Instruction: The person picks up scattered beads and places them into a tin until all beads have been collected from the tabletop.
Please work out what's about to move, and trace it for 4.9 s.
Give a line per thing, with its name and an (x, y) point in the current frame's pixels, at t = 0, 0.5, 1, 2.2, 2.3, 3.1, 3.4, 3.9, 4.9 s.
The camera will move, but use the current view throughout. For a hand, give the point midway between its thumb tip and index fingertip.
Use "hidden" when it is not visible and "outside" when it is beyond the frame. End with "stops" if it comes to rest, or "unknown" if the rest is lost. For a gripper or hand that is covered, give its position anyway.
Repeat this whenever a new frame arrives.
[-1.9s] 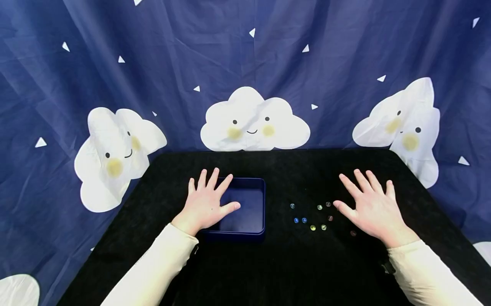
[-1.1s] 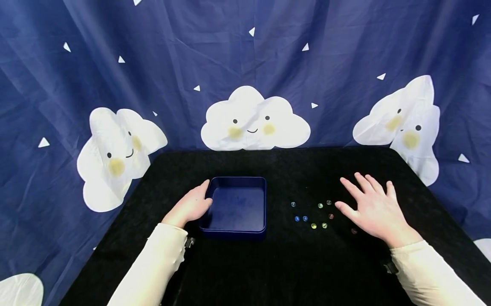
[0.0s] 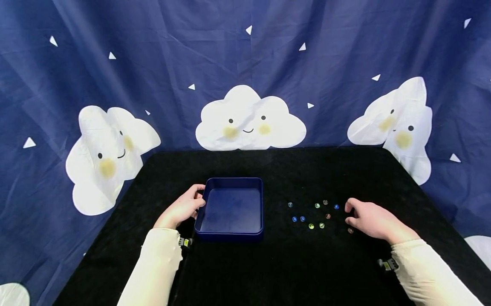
right hand: (347, 218) (348, 219) (344, 227) (255, 207) (254, 206) (274, 196) (282, 198) (285, 209) (281, 202)

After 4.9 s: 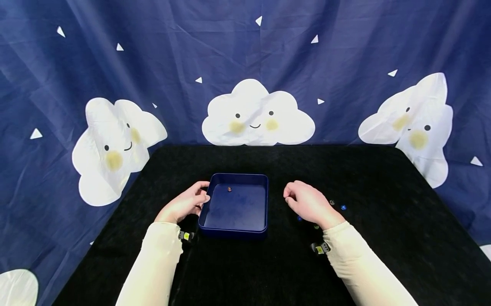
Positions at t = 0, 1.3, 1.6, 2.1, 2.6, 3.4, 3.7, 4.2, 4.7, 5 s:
right hand: (287, 201) (257, 207) (254, 209) (252, 211) (265, 201) (294, 190) (293, 196) (292, 205) (301, 220) (300, 217)

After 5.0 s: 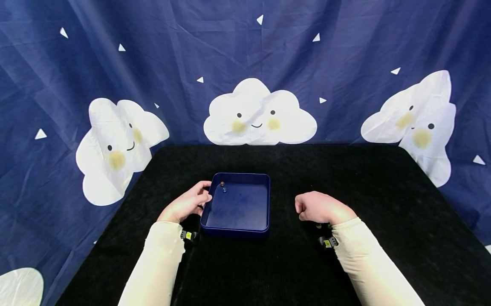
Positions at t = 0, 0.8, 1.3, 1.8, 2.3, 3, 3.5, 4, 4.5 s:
right hand: (302, 216) (275, 203) (259, 202) (250, 199) (264, 196) (304, 204) (305, 210) (303, 209) (296, 216)

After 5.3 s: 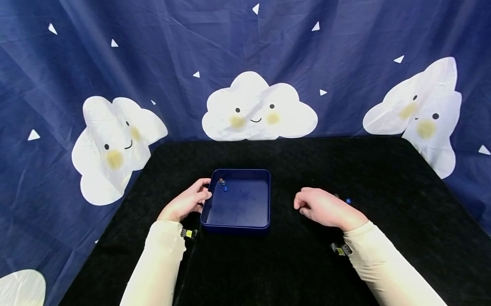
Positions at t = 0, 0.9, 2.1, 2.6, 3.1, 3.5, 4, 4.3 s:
right hand: (299, 211) (255, 199) (295, 181) (314, 182) (325, 193) (326, 198) (319, 189) (307, 193)

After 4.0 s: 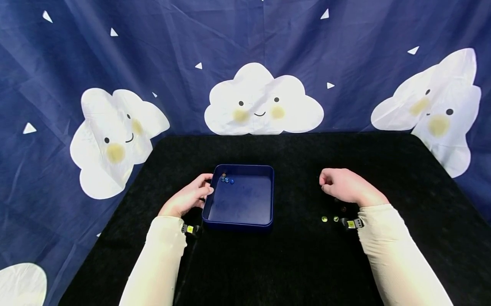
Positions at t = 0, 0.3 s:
right hand: (324, 188) (312, 191)

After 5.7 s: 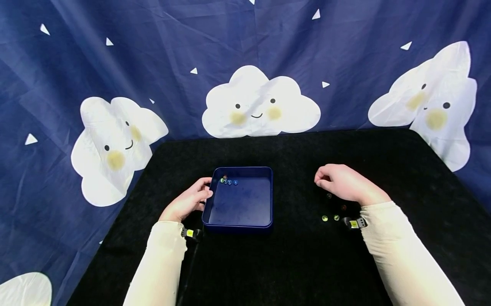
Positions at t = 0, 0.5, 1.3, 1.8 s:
right hand: (318, 185) (282, 193) (258, 205) (276, 188)

